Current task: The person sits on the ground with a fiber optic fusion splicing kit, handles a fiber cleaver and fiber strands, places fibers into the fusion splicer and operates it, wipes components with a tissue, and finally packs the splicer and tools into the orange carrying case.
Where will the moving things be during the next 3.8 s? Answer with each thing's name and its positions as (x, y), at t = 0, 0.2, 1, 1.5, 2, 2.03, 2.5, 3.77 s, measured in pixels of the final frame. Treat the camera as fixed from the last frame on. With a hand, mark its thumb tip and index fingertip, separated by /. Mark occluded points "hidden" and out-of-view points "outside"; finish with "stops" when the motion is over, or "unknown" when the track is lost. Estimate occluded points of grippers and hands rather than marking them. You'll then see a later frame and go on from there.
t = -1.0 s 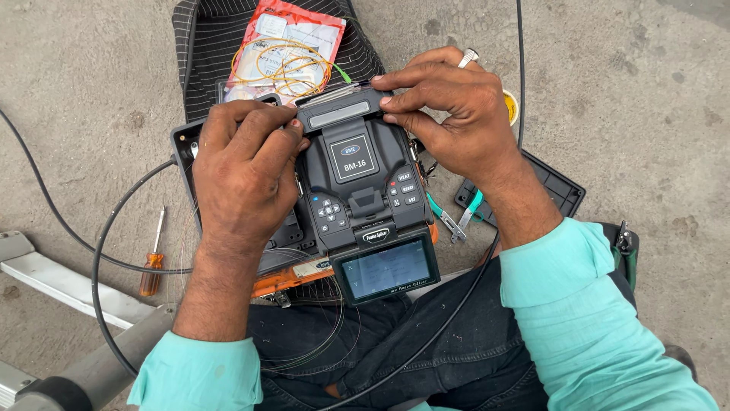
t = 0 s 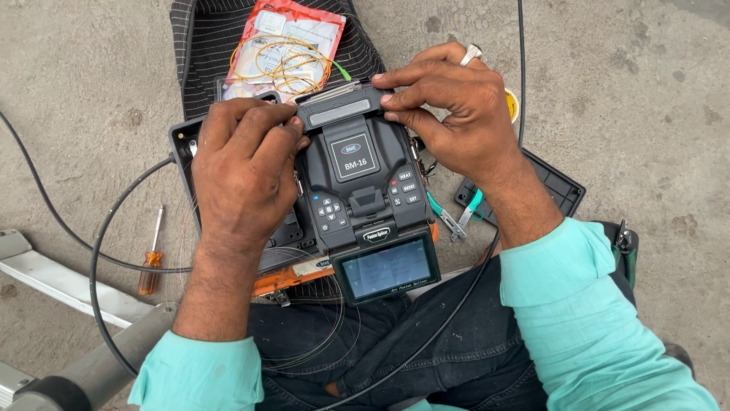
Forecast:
thin fiber strand with splice sleeve: (331, 92) (332, 90) (331, 101) (327, 77) (330, 84) (330, 84) (333, 88) hidden
left hand: (300, 137)/(296, 128) (294, 127)/(289, 116) (271, 131)/(265, 121) (258, 106)/(262, 100) (259, 118)/(253, 82) (257, 124)/(248, 75) (271, 112)/(277, 139) outside
right hand: (385, 115)/(389, 107) (386, 97)/(384, 84) (399, 101)/(399, 86) (411, 64)/(405, 59) (400, 82)/(392, 51) (402, 88)/(390, 44) (398, 89)/(390, 93) outside

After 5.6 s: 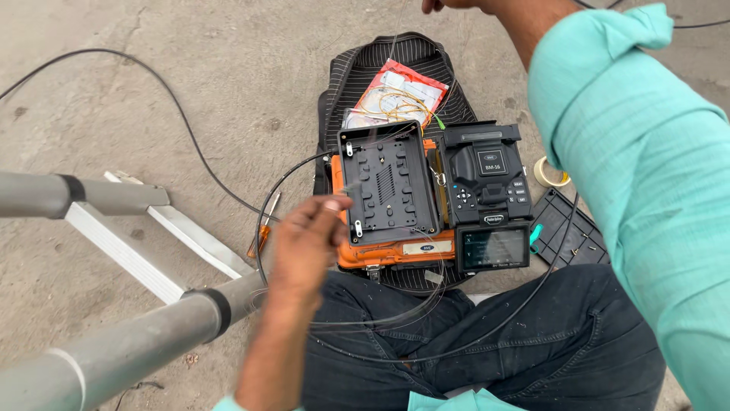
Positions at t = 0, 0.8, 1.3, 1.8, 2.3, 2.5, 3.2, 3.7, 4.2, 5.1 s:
black fusion splicer: (487, 185) (487, 185) (487, 185) (487, 185) (487, 185) (487, 185) (487, 185) (493, 192) (510, 172) (433, 233)
open black fiber splice box: (387, 184) (387, 184) (376, 170) (254, 75) (225, 54) (251, 88) (271, 115) stops
thin fiber strand with splice sleeve: (382, 108) (380, 146) (370, 151) (250, 61) (223, 47) (247, 81) (270, 108) (270, 108) (270, 108) hidden
left hand: (332, 205)/(349, 206) (333, 199)/(323, 192) (338, 180)/(323, 186) (223, 81)/(211, 95) (208, 60)/(192, 61) (234, 88)/(219, 86) (372, 172)/(373, 165) (464, 204)/(449, 197) (554, 206)/(473, 144) (460, 264)/(354, 182)

